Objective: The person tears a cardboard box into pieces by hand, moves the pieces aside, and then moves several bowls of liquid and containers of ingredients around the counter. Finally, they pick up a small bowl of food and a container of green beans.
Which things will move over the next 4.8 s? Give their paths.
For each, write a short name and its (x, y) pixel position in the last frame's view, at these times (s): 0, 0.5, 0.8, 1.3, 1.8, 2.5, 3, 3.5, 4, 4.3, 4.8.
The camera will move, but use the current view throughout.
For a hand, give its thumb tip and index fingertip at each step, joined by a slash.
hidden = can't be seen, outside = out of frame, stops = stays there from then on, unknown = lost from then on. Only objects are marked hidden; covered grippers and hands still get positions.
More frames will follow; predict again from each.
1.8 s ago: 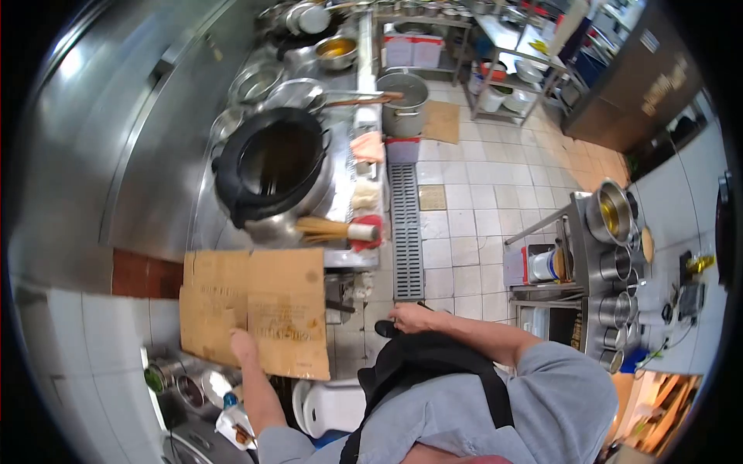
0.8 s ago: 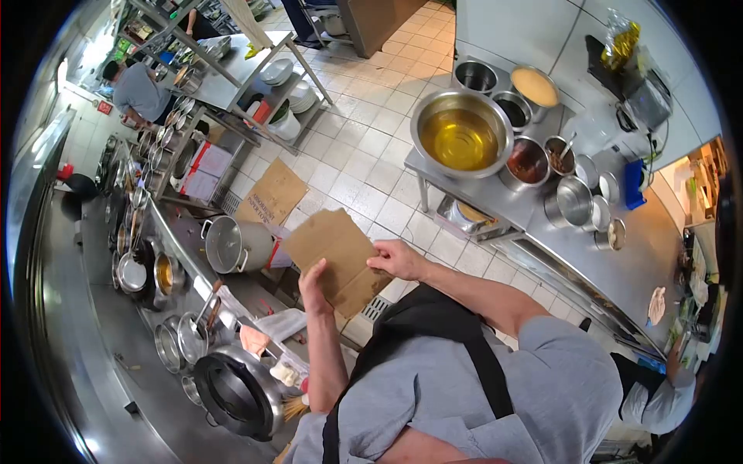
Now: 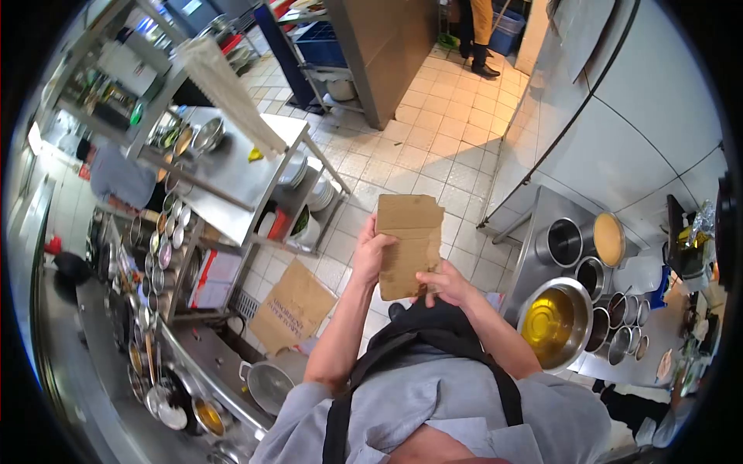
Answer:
small torn cardboard piece: (409, 244) (419, 95) (425, 52) (446, 15) (475, 12) hidden hidden hidden hidden hidden hidden
left hand: (393, 239)/(392, 214) (418, 100)/(422, 96) (421, 57)/(424, 55) (432, 18)/(432, 22) (394, 70)/(390, 70) (435, 58)/(435, 61) (473, 107)/(475, 108) (471, 143)/(473, 142) (449, 216)/(452, 217) (409, 297)/(412, 302) (353, 399)/(357, 401)
right hand: (419, 277)/(410, 266) (432, 111)/(436, 106) (427, 71)/(429, 67) (454, 22)/(454, 24) (481, 15)/(481, 17) (437, 39)/(437, 39) (423, 56)/(425, 56) (413, 85)/(412, 85) (323, 227)/(325, 233) (334, 255)/(336, 257) (300, 331)/(303, 330)

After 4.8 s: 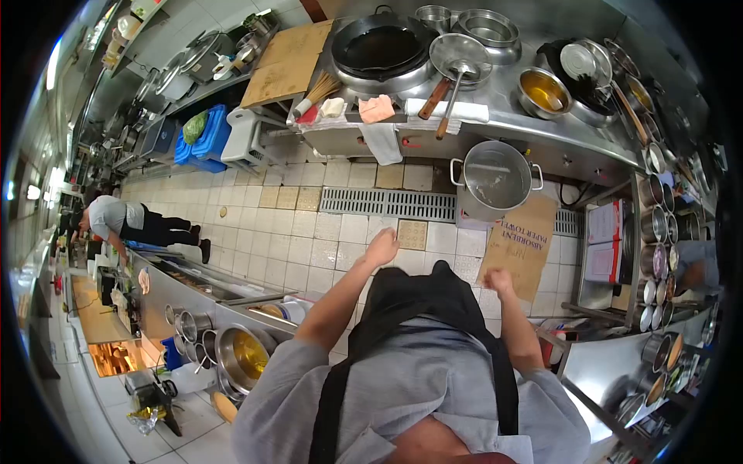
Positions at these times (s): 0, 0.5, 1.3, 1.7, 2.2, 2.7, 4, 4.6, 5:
large steel bowl of yellow oil: (245, 358) (245, 358) (245, 358) (245, 358) (245, 358) (245, 358) (245, 358) (241, 357) (201, 299)
left hand: (397, 242)/(393, 238) (410, 162)/(414, 156) (416, 154)/(418, 153) (418, 164)/(420, 163) (416, 155)/(417, 153) (418, 154)/(420, 152) (306, 331)/(309, 331) (257, 394)/(258, 392) (200, 345)/(200, 344)
right hand: (488, 273)/(485, 275) (453, 189)/(452, 190) (458, 153)/(457, 155) (461, 150)/(461, 151) (461, 145)/(460, 147) (463, 146)/(463, 147) (250, 215)/(251, 219) (230, 324)/(231, 324) (204, 264)/(207, 263)

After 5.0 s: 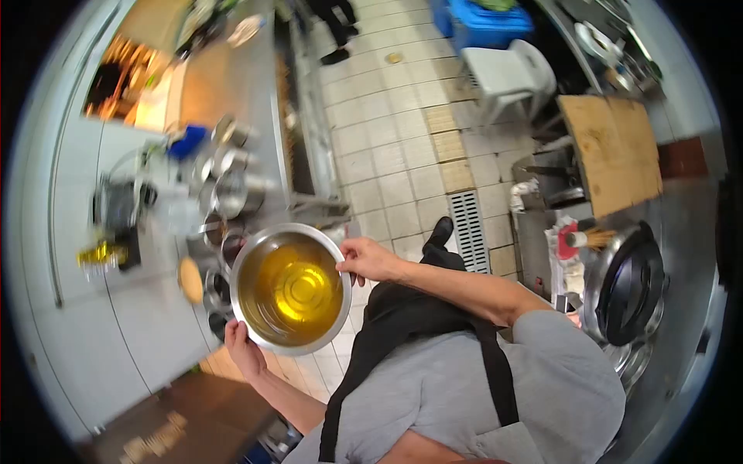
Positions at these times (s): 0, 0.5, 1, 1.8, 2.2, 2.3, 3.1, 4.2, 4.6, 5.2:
large steel bowl of yellow oil: (290, 289) (533, 101) (653, 129) (658, 119) (657, 122) (661, 121) hidden hidden hidden hidden
steel pot of dark sauce: (217, 288) (217, 288) (217, 288) (217, 288) (217, 288) (217, 288) (217, 288) (217, 288) (222, 292) (305, 326)
left hand: (241, 322)/(241, 318) (498, 57)/(496, 60) (643, 93)/(642, 91) (661, 101)/(660, 100) (666, 104)/(665, 103) (668, 108)/(667, 106) (455, 247)/(447, 259) (243, 287)/(251, 292) (232, 298)/(239, 302) (323, 324)/(329, 326)
right hand: (339, 267)/(344, 265) (574, 148)/(573, 148) (667, 159)/(666, 158) (660, 132)/(660, 132) (658, 132)/(655, 131) (649, 136)/(645, 135) (446, 286)/(475, 282) (241, 167)/(244, 163) (197, 252)/(200, 250) (230, 318)/(231, 316)

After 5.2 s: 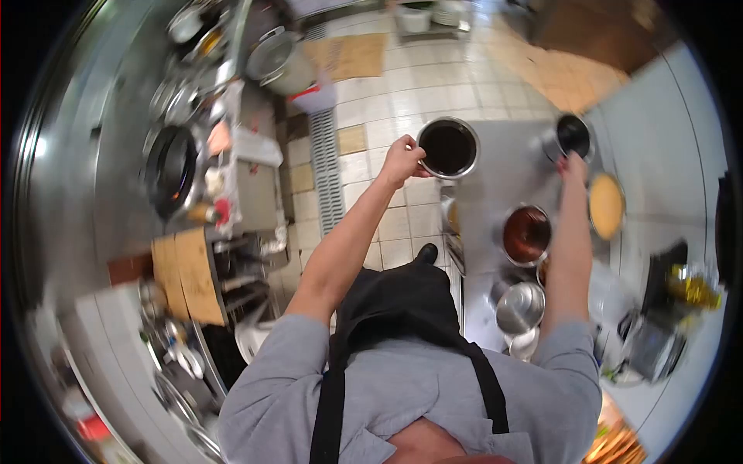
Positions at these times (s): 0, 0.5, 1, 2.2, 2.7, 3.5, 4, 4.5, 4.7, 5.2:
steel bowl of amber oil: (209, 44) (209, 44) (209, 44) (209, 44) (209, 44) (209, 44) (209, 44) (210, 44) (212, 47) (174, 58)
steel pot of dark sauce: (447, 148) (230, 237) (173, 279) (160, 255) stops
steel pot of black sauce: (569, 138) (492, 105) (228, 221) (162, 285) stops
left hand: (424, 153)/(418, 150) (224, 255)/(223, 255) (175, 292)/(176, 292) (185, 303)/(185, 305) (178, 261)/(185, 258) (205, 107)/(206, 109) (201, 62)/(201, 65) (202, 54)/(201, 57) (206, 58)/(204, 60) (162, 76)/(162, 79)
right hand: (568, 150)/(567, 151) (512, 122)/(508, 131) (239, 218)/(244, 219) (165, 280)/(169, 279) (151, 253)/(157, 256) (194, 77)/(195, 83) (220, 23)/(221, 26) (222, 25)/(223, 26) (226, 26)/(227, 26) (189, 26)/(190, 28)

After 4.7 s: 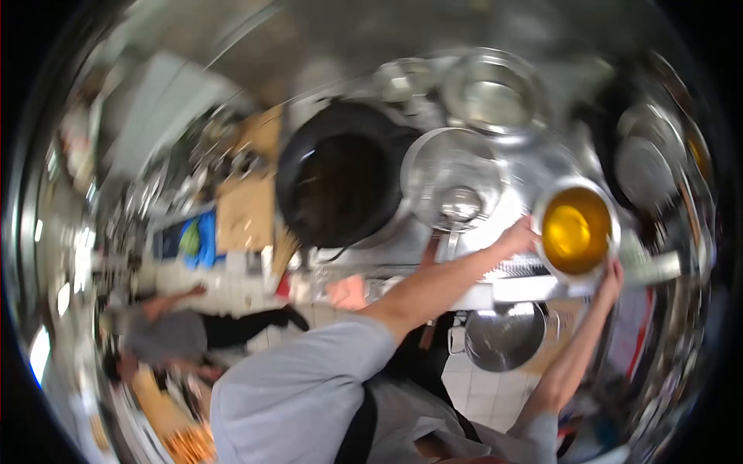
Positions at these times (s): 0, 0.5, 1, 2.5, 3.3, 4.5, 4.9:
steel bowl of amber oil: (576, 230) (496, 269) (244, 276) (238, 119) (251, 123) stops
left hand: (542, 238)/(542, 226) (409, 284)/(405, 276) (204, 279)/(204, 276) (220, 130)/(220, 128) (229, 138)/(231, 138) (206, 154)/(207, 155) (207, 152)/(206, 153)
right hand: (608, 260)/(611, 255) (580, 314)/(584, 300) (290, 311)/(298, 302) (253, 121)/(258, 117) (274, 124)/(280, 121) (225, 222)/(227, 218) (228, 226)/(230, 223)

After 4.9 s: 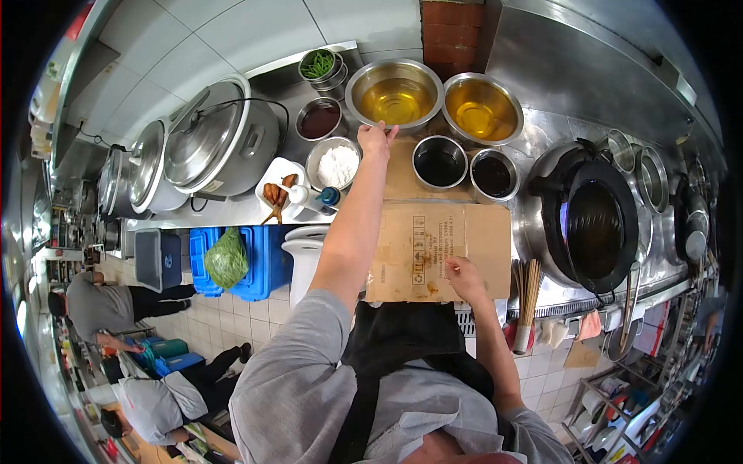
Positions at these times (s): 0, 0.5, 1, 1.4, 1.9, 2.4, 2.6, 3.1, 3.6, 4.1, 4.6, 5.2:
long cardboard flap: hidden hidden hidden hidden hidden hidden hidden hidden (429, 79) (430, 75) (431, 78) (426, 46)
left hand: (384, 121)/(377, 121) (365, 106)/(352, 105) (391, 53)/(380, 56) (385, 77)/(385, 84) (377, 82)/(377, 89) (380, 84)/(381, 88) (382, 84)/(384, 87) (395, 83)/(400, 82) (395, 77)/(399, 77) (397, 80)/(400, 82) (388, 83)/(393, 86) (396, 34)/(409, 31)
right hand: (448, 267)/(447, 261) (415, 240)/(412, 236) (397, 124)/(402, 135) (399, 128)/(401, 129) stops

